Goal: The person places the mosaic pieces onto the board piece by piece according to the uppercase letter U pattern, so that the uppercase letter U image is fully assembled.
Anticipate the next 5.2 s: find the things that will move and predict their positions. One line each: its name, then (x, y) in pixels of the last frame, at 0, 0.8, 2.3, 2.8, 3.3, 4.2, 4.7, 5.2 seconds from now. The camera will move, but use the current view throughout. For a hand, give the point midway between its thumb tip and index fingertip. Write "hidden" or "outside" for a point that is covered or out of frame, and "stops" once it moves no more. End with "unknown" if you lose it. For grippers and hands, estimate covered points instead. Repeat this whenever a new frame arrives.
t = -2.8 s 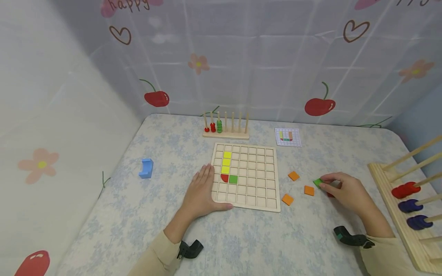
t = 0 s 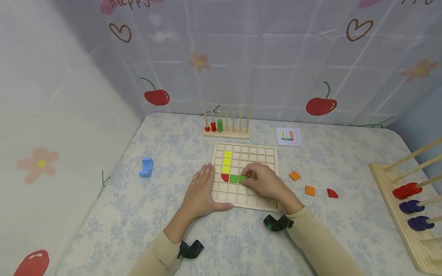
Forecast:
red quarter-circle tile: (332, 193) (332, 193) (332, 192) (331, 193) (333, 194) (296, 180) (262, 177) (253, 177)
right hand: (244, 180) (252, 181) (329, 191) (328, 192) (331, 196) (296, 183) (262, 181) (252, 180)

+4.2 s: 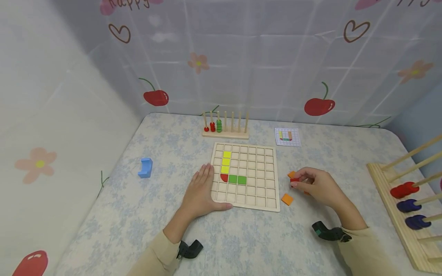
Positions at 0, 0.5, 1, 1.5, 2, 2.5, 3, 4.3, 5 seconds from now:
red quarter-circle tile: (295, 180) (261, 177) (252, 177) (252, 178) stops
right hand: (294, 183) (261, 180) (251, 179) (250, 181) (249, 184) (263, 179) (286, 185) (288, 199) (293, 198)

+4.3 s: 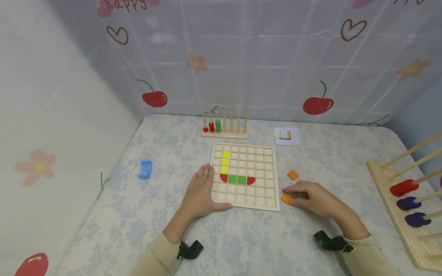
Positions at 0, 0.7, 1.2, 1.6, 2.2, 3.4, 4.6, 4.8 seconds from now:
orange square tile: (287, 199) (291, 197) (279, 180) (262, 174) (253, 172) stops
right hand: (288, 198) (293, 197) (279, 181) (263, 174) (253, 171) (253, 174) (296, 175) (296, 175)

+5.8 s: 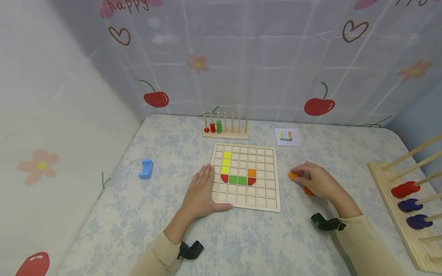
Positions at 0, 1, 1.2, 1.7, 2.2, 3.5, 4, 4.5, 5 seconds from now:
orange square tile: (293, 176) (284, 170) (275, 167) (255, 164) stops
right hand: (294, 176) (286, 170) (276, 167) (257, 163) (254, 164) (291, 178) (310, 187) stops

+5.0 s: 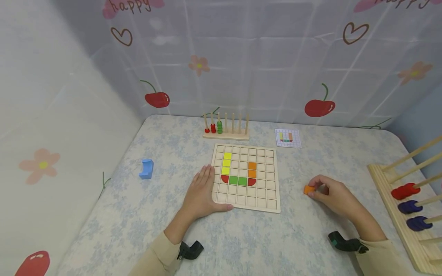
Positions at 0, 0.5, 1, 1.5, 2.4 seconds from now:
orange square tile: (309, 189) (300, 178) (275, 164) (258, 159) hidden
right hand: (310, 190) (301, 178) (277, 164) (260, 157) unknown

